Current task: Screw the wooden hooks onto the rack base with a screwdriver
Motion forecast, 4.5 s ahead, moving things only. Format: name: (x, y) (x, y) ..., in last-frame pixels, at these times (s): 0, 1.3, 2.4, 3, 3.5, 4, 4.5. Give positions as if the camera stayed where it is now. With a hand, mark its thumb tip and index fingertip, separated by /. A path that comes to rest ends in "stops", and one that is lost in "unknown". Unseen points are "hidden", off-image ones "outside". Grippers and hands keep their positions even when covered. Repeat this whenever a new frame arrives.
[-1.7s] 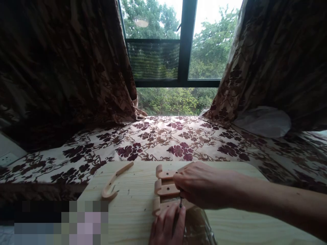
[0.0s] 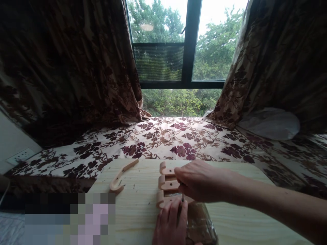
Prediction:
left hand: (192, 230)/(186, 203) (197, 241)/(185, 203) (182, 216)/(185, 203) (199, 243)/(186, 203) outside/(186, 203) (202, 243)/(187, 204) (194, 234)/(185, 203)
right hand: (183, 186)/(183, 183) (188, 184)/(192, 191) (189, 185)/(187, 186) (188, 188)/(188, 191) (189, 187)/(191, 191) (187, 187)/(188, 189) (187, 187)/(189, 192)

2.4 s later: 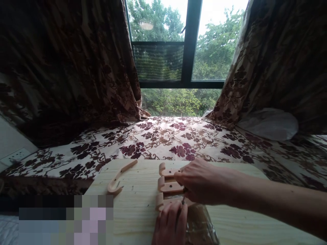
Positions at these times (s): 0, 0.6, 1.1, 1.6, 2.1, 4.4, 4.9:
left hand: (182, 218)/(185, 205) outside/(186, 205) outside/(186, 205) outside/(188, 206) (195, 236)/(185, 205) unknown
right hand: (190, 187)/(188, 187) (189, 189)/(189, 193) (190, 189)/(192, 193) (188, 189)/(189, 191) (188, 189)/(190, 194) (185, 191)/(187, 193) (185, 190)/(186, 192)

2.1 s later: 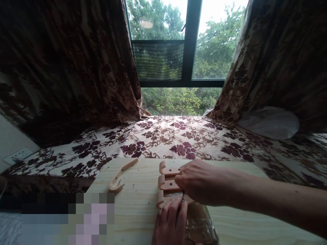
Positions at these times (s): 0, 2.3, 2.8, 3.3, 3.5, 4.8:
right hand: (187, 187)/(190, 192) (184, 189)/(186, 191) (185, 188)/(186, 190) (186, 191)/(192, 196) (185, 186)/(189, 187) (186, 187)/(184, 186)

